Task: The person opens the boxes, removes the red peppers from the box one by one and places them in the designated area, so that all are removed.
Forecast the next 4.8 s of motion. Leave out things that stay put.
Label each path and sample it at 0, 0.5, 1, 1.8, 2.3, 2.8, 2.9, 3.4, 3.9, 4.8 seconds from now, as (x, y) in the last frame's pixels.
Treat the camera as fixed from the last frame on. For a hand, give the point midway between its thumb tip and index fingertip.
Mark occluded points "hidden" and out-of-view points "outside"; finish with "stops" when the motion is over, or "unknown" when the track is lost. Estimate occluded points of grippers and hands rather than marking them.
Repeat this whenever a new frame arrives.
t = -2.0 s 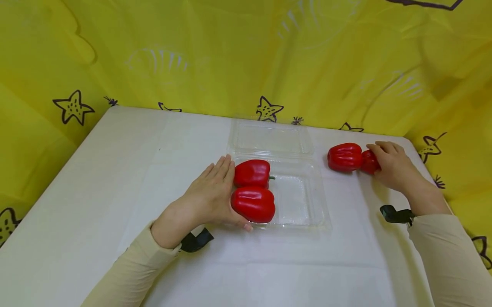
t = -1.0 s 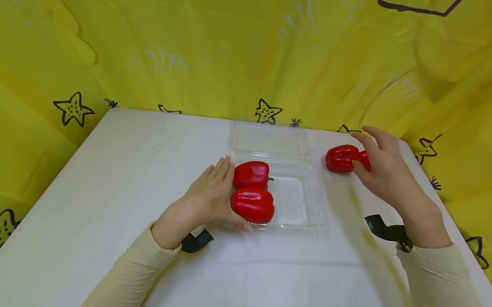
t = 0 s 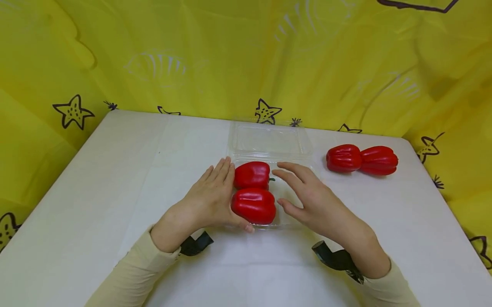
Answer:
large red bell pepper: (254, 206) (254, 206) (255, 206) (273, 202) (273, 205) (295, 193) (302, 190) (328, 175) (346, 170) (352, 176)
right hand: (277, 189) (258, 209) (257, 207) (276, 201) (271, 206) (294, 192) (302, 188) (329, 173) (346, 172) (351, 178)

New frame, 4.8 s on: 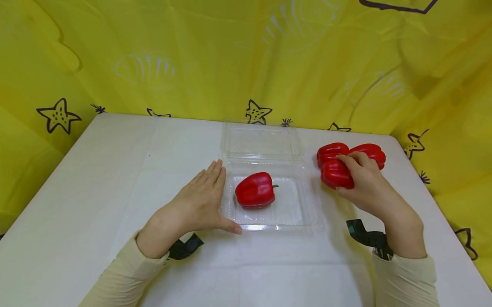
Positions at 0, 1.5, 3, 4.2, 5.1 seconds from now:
large red bell pepper: (342, 174) (346, 182) stops
red bell pepper with green stem: (255, 189) (255, 189) (255, 189) (260, 193) (270, 184)
right hand: (340, 176) (343, 185) (299, 181) (256, 198) (268, 190)

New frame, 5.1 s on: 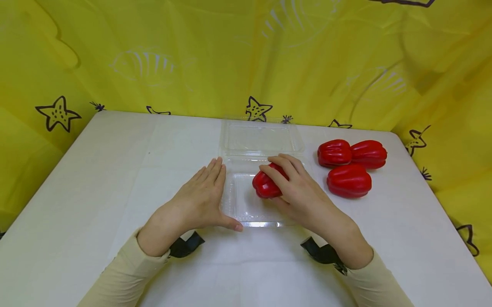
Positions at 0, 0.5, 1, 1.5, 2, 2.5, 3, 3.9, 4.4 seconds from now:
red bell pepper with green stem: (271, 181) (287, 171) (312, 160) (337, 155) (361, 157) (379, 160) (393, 163) (389, 175) (386, 178)
right hand: (269, 188) (287, 178) (314, 165) (343, 159) (363, 159) (387, 161) (398, 165) (388, 177) (386, 180)

